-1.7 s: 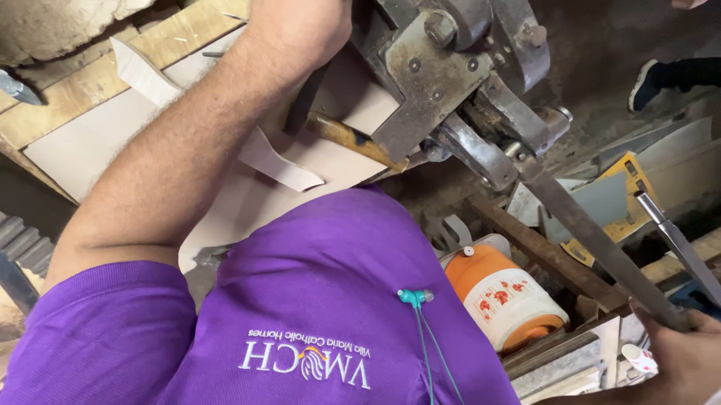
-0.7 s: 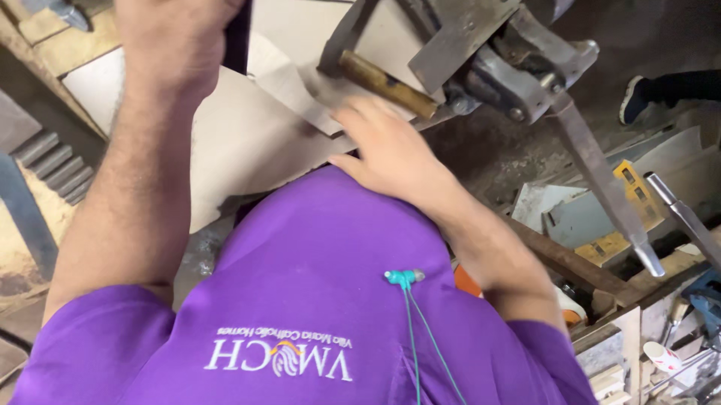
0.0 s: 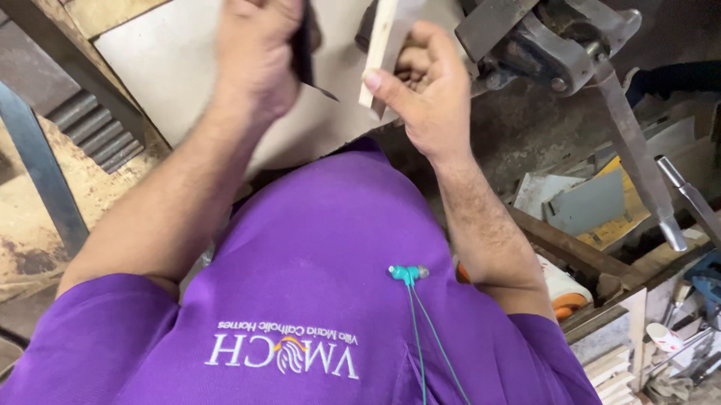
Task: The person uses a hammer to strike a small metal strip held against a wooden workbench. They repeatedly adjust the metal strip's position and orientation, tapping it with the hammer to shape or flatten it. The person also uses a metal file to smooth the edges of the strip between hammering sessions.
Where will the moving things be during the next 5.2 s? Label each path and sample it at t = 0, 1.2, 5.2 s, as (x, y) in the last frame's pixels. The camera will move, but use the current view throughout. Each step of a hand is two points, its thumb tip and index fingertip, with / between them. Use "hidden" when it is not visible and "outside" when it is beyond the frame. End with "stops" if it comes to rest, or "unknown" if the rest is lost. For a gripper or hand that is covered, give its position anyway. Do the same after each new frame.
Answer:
dark blue metal strip: (304, 47) (376, 73) hidden
curved pale wooden template: (385, 39) (413, 38) (284, 93)
left hand: outside/(296, 1) outside/(380, 7) unknown
right hand: (375, 77)/(394, 34) (364, 125)/(418, 55) (585, 192)/(649, 174)

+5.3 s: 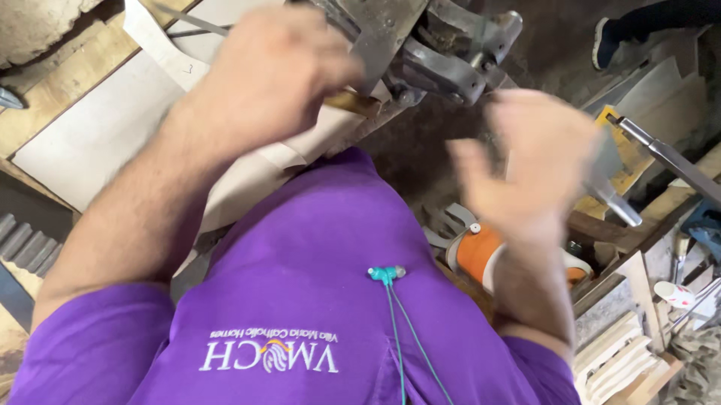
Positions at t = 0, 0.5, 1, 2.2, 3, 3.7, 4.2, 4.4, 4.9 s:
dark blue metal strip: (194, 20) (258, 74) (236, 113) (313, 109) (312, 73) (210, 118) (225, 69) (252, 66) (327, 92)
curved pale wooden template: (194, 79) (194, 79) (290, 91) (331, 86) (332, 87) (227, 110) (252, 85) (280, 72) (350, 104)
thin metal file: (191, 33) hidden hidden hidden hidden hidden hidden hidden (345, 80)
left hand: (320, 81)/(341, 77) (293, 108)/(274, 97) (221, 57)/(220, 65) (306, 54)/(312, 60) (313, 82)/(330, 62) (195, 70)/(220, 72) (218, 78)/(244, 80) (247, 87)/(261, 76) (300, 118)/(320, 83)
right hand: (464, 153)/(499, 118) (290, 133)/(285, 110) (305, 128)/(311, 105) (317, 145)/(344, 82) (322, 145)/(350, 76) (331, 83)/(333, 53) (291, 79)/(269, 64) (349, 146)/(340, 142) (414, 81)/(391, 85)

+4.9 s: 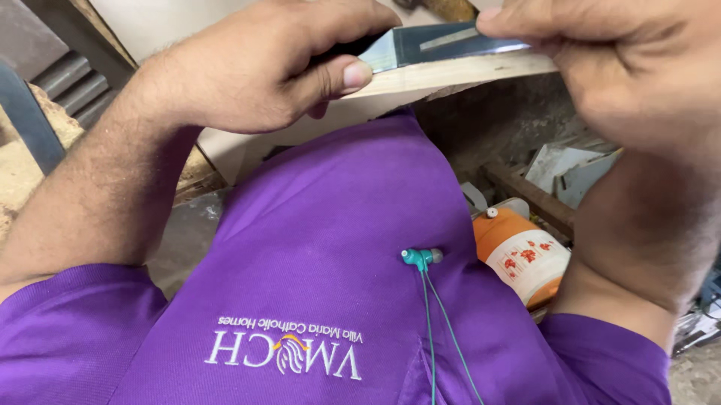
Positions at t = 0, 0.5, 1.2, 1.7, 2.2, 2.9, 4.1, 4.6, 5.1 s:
dark blue metal strip: (415, 45) (415, 57) (411, 64) (409, 65) (438, 66) hidden (363, 65) (373, 77) (331, 58)
curved pale wooden template: (451, 77) (451, 90) (446, 95) (443, 97) (459, 98) (336, 22) (415, 19) (436, 28) (421, 2)
thin metal file: (451, 38) (442, 64) (437, 72) (432, 74) (395, 62) (344, 46) hidden hidden (656, 9)
left hand: (368, 70)/(408, 30) (369, 86)/(406, 48) (371, 92)/(404, 56) (370, 95)/(401, 53) (367, 98)/(393, 53) outside/(349, 4) outside (395, 29)/(392, 13) outside
right hand: (530, 71)/(502, 66) (508, 41)/(482, 60) (531, 46)/(479, 64) (526, 46)/(477, 66) (504, 67)/(474, 68) (360, 63)/(358, 35) (358, 81)/(398, 51) (355, 107)/(396, 60) (387, 89)/(417, 27)

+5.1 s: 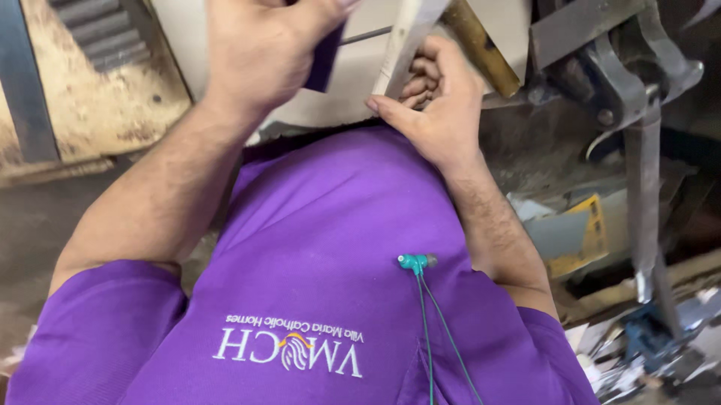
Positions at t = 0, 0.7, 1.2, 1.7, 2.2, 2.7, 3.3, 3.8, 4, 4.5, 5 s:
dark blue metal strip: (326, 56) (348, 100) (351, 58) (349, 35) (340, 58) (339, 55) (342, 58) (347, 58) (346, 56) (347, 56) (353, 57)
curved pale wooden template: (411, 28) (534, 14) stops
hammer with wooden handle: (473, 39) (473, 39) (473, 39) (580, 4) outside (420, 28) (406, 36) (393, 30) (430, 51) (378, 31) (403, 57)
left hand: outside (340, 47)/(333, 50) (363, 69)/(352, 64) (355, 54)/(346, 54) (348, 13)/(342, 20) (344, 8)/(341, 20) (347, 12)/(344, 26) (351, 11)/(346, 26) (350, 10)/(347, 26) (353, 7)/(347, 25) (356, 12)/(346, 35)
right hand: (373, 98)/(407, 46) (564, 33)/outside unknown

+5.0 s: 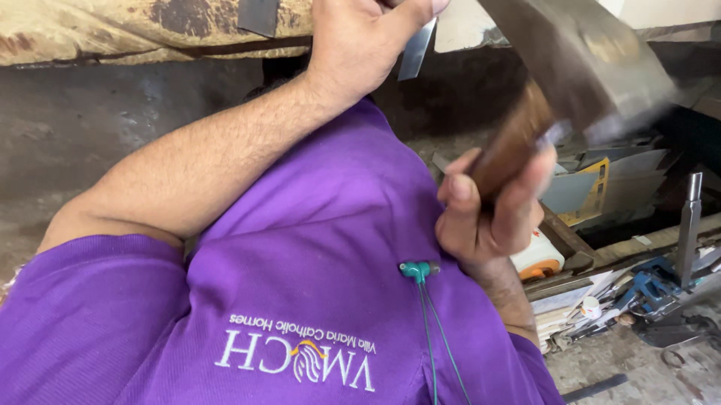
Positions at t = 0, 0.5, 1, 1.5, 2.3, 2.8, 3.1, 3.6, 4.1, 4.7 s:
hammer with wooden handle: (530, 118) (493, 87) (516, 95) (551, 102) (523, 75) (536, 118) (514, 89) (535, 89) (580, 59) outside
left hand: outside/(412, 21) outside/(415, 13) outside/(420, 7) outside/(415, 15) outside/(417, 14) outside/(412, 20) outside/(422, 12) outside/(423, 12) outside outside
right hand: (461, 171)/(546, 135) (454, 159)/(529, 127) (460, 168)/(539, 131) (463, 150)/(536, 105) (466, 153)/(541, 111) (466, 171)/(551, 133) (462, 164)/(538, 123) (466, 145)/(540, 100) (508, 138)/(592, 89) outside

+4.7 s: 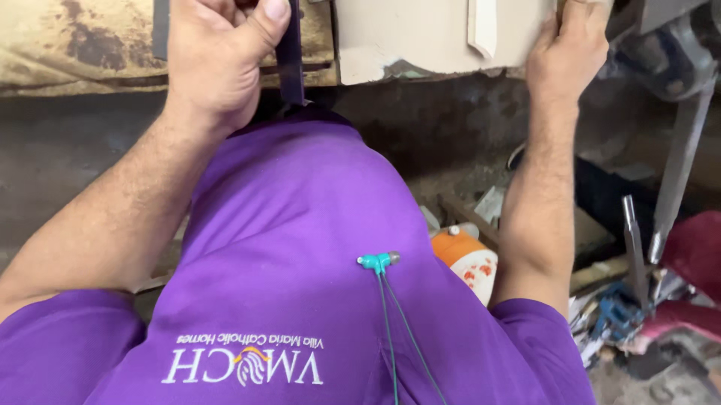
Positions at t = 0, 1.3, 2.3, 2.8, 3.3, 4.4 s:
dark blue metal strip: (290, 56) (338, 66) (364, 63) (345, 56) (357, 60) hidden
curved pale wooden template: (482, 23) (366, 39) (401, 43) (420, 43) stops
hammer with wooden handle: (584, 7) (559, 17) (559, 17) (559, 17) hidden (446, 67)
left hand: outside (323, 4)/(335, 7) (350, 16)/(359, 19) (336, 19)/(337, 28) (340, 16)/(350, 36) unknown
right hand: (550, 17)/outside (334, 128)/(377, 6) (365, 123)/(421, 16) (456, 43)/(486, 12) outside (422, 139)/(473, 90)

